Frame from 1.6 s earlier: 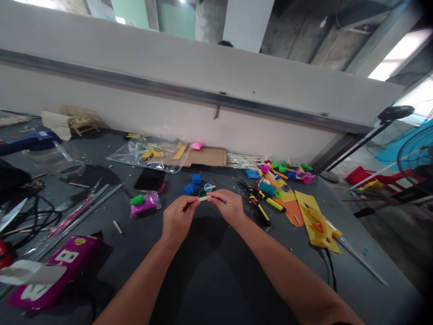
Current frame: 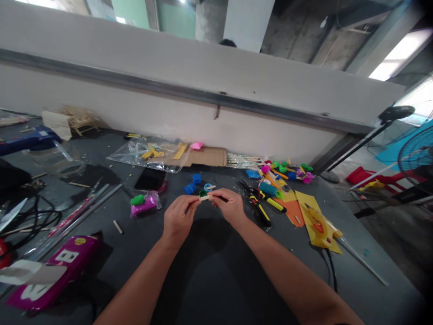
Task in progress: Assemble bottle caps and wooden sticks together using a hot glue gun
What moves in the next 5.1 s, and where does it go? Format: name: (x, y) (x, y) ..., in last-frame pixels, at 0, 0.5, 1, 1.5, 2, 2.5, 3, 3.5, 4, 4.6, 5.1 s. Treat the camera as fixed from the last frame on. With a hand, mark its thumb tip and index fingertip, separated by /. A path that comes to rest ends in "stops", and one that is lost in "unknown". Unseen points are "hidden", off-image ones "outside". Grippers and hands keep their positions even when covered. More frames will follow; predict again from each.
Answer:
yellow hot glue gun: (322, 228) (322, 228) (322, 228) (322, 228) (322, 228) (322, 228) (322, 228) (331, 235) (295, 206) (242, 188) (245, 187)
short wooden stick: (204, 199) (206, 192) (205, 195) (203, 198) (198, 194) (194, 190) (198, 192) (202, 197) (209, 201) (212, 206) (214, 205)
short wooden stick: (204, 197) (206, 191) (206, 194) (204, 196) (210, 188) (213, 186) hidden hidden hidden hidden hidden
left hand: (197, 202)/(200, 199) (195, 198)/(196, 200) (167, 195)/(169, 192) (200, 202)/(200, 195) (193, 197)/(192, 196) (192, 195)/(191, 196) (196, 198)/(194, 197) (199, 203)/(198, 204) (205, 204)/(203, 207) (210, 206)/(207, 207) (210, 208)/(208, 207)
right hand: (210, 198)/(207, 194) (212, 193)/(210, 196) (210, 196)/(210, 194) (209, 198)/(207, 195) (216, 189)/(212, 185) (219, 186)/(216, 178) (312, 202)/(312, 201) (326, 232)/(331, 245) (259, 205)/(263, 203) (218, 204)/(223, 202) (221, 203)/(225, 201)

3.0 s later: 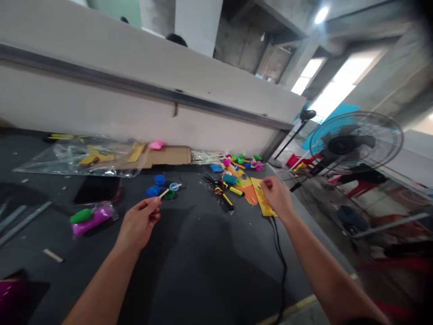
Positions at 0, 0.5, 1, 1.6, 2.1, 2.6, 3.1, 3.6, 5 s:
yellow hot glue gun: (265, 197) (274, 207) (236, 186) (204, 182) (207, 181) (205, 181) (201, 182) (202, 179) (205, 185)
short wooden stick: (163, 194) (169, 198) (176, 201) (180, 204) (182, 204) (181, 206) (180, 208) (165, 196) (183, 203)
left hand: (162, 200)/(160, 201) (165, 204)/(165, 207) (171, 204)/(170, 208) (177, 205)/(175, 207) (177, 208)/(176, 207) (177, 207)/(175, 212) (178, 209)/(176, 213) (162, 202)/(160, 204) (180, 208)/(178, 206)
right hand: (261, 185)/(261, 184) (274, 207)/(277, 215) (221, 194)/(225, 193) (185, 202)/(191, 199) (188, 200)/(192, 198) (188, 202)/(193, 198) (187, 203)/(191, 199) (196, 194)/(198, 191) (190, 198)/(192, 197)

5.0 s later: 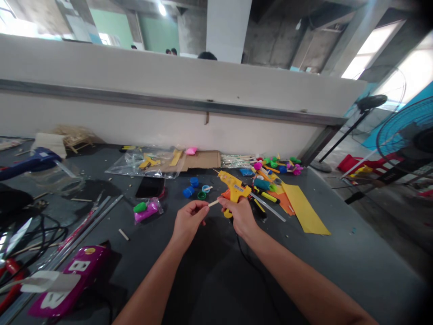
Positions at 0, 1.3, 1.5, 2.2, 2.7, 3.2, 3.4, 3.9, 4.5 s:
yellow hot glue gun: (234, 187) (216, 202) (215, 202) (215, 203) (216, 204) (216, 203) (216, 203) (220, 199) (221, 197)
short wooden stick: (213, 203) (190, 190) stops
left hand: (210, 207)/(209, 206) (188, 196)/(187, 198) stops
right hand: (220, 198)/(222, 198) (210, 211)/(209, 204) (210, 211)/(209, 204) (210, 211)/(209, 204) (210, 210)/(209, 206) (211, 210)/(209, 207) (211, 210)/(210, 206) (214, 206)/(213, 203) (217, 204)/(215, 201)

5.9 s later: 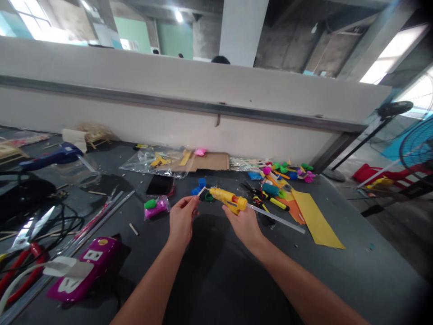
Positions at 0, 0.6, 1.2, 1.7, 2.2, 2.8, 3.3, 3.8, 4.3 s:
yellow hot glue gun: (229, 200) (226, 203) (224, 204) (230, 200) (238, 192) (352, 191) (327, 228) stops
right hand: (225, 206)/(224, 204) (222, 209)/(222, 205) (221, 211)/(220, 208) (225, 205)/(223, 202) (232, 200)/(227, 200) (351, 200)/(350, 193) (334, 230)/(345, 238) (223, 192)/(218, 189) (224, 187)/(221, 186)

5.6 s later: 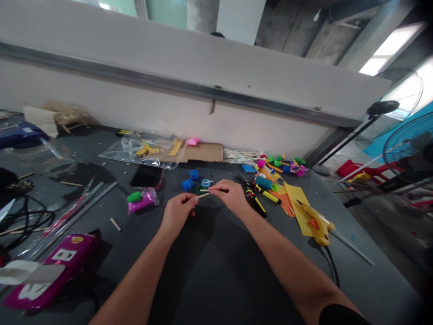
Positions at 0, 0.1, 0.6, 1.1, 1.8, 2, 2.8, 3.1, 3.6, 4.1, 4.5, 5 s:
right hand: (211, 191)/(209, 189) (210, 192)/(209, 191) (211, 192)/(209, 193) (211, 194)/(210, 197) (209, 196)/(208, 198) (209, 196)/(208, 199) (211, 197)/(209, 199) (211, 196)/(209, 199) (211, 197)/(210, 200) (212, 196)/(210, 200) (206, 203)/(203, 190) (209, 198)/(204, 194)

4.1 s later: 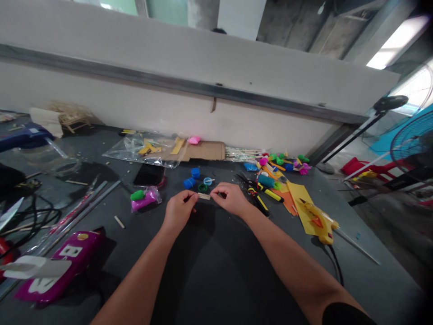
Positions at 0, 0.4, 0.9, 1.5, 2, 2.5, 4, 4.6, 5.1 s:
left hand: (198, 195)/(198, 199) (197, 193)/(197, 197) (198, 192)/(198, 195) stops
right hand: (213, 195)/(211, 198) (207, 202)/(205, 188) (210, 196)/(206, 192) (210, 196)/(206, 192) (210, 195)/(206, 187) stops

